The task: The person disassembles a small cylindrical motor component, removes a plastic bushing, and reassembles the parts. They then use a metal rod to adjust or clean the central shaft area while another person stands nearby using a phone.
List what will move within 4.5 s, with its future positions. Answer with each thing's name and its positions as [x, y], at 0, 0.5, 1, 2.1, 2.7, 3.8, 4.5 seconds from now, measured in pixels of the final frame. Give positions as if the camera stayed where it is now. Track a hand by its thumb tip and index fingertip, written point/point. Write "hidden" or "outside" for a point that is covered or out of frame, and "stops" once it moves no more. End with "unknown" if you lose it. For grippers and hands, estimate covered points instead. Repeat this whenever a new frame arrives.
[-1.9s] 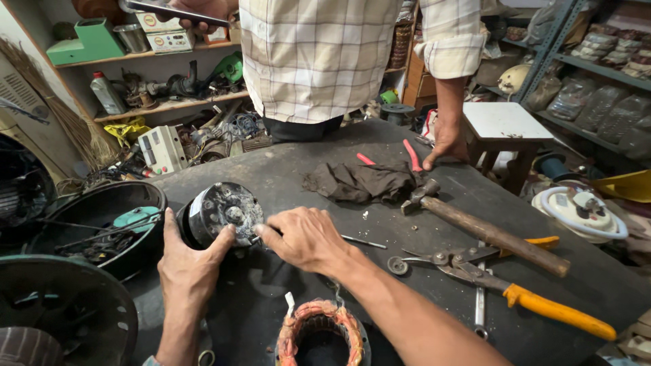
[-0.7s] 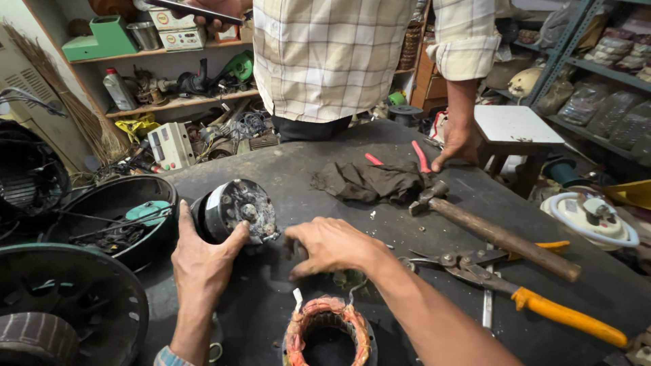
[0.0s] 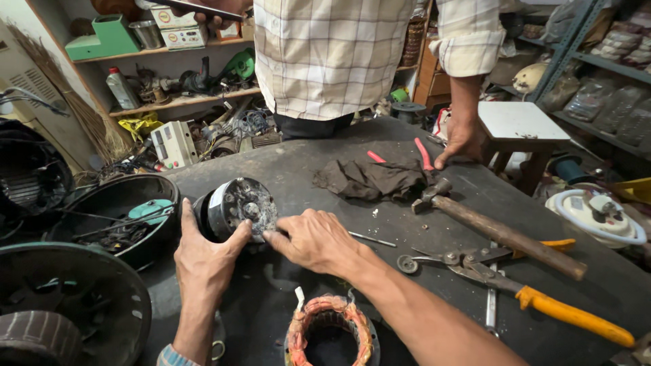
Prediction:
right hand: [269, 235]/[287, 237] [275, 234]/[290, 236] [280, 246]/[291, 235] [276, 239]/[288, 236] stops

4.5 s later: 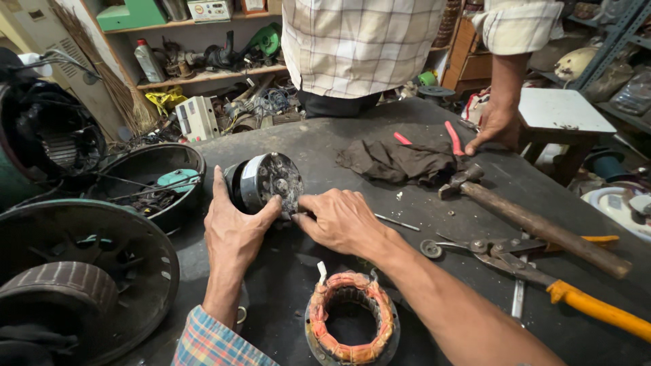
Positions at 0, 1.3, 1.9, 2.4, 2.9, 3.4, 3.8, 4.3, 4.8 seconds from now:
small black and silver cylindrical motor: [264, 184] [264, 189] [268, 190] [269, 189] [281, 195] [289, 190] [310, 193] [338, 201] [341, 205]
long thin metal bolt: [397, 222] [397, 222] [397, 222] [397, 222] [397, 222] [397, 222] [386, 217] [392, 117] [354, 134]
left hand: [279, 201]/[211, 168] [277, 206]/[212, 168] [283, 207]/[218, 167] [285, 207]/[221, 166] [298, 209]/[223, 153] [301, 205]/[228, 156] [324, 224]/[268, 151] [339, 244]/[305, 161] [342, 254]/[318, 163]
right hand: [297, 217]/[308, 211] [299, 222]/[314, 220] [300, 225]/[312, 219] [296, 219]/[315, 225] [374, 191]/[362, 186] [366, 175]/[377, 188] [385, 218]/[377, 197] [396, 126]/[419, 83] [359, 147]/[366, 97]

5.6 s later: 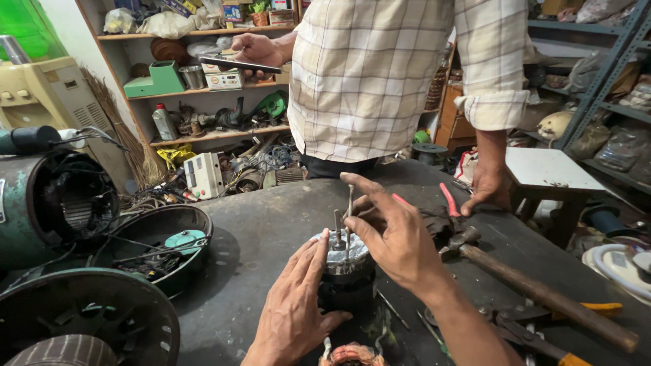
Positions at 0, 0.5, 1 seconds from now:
long thin metal bolt: [349, 224] [347, 227] [341, 247]
right hand: [347, 222]/[346, 175] [344, 232]/[337, 188] [343, 237]/[336, 220]

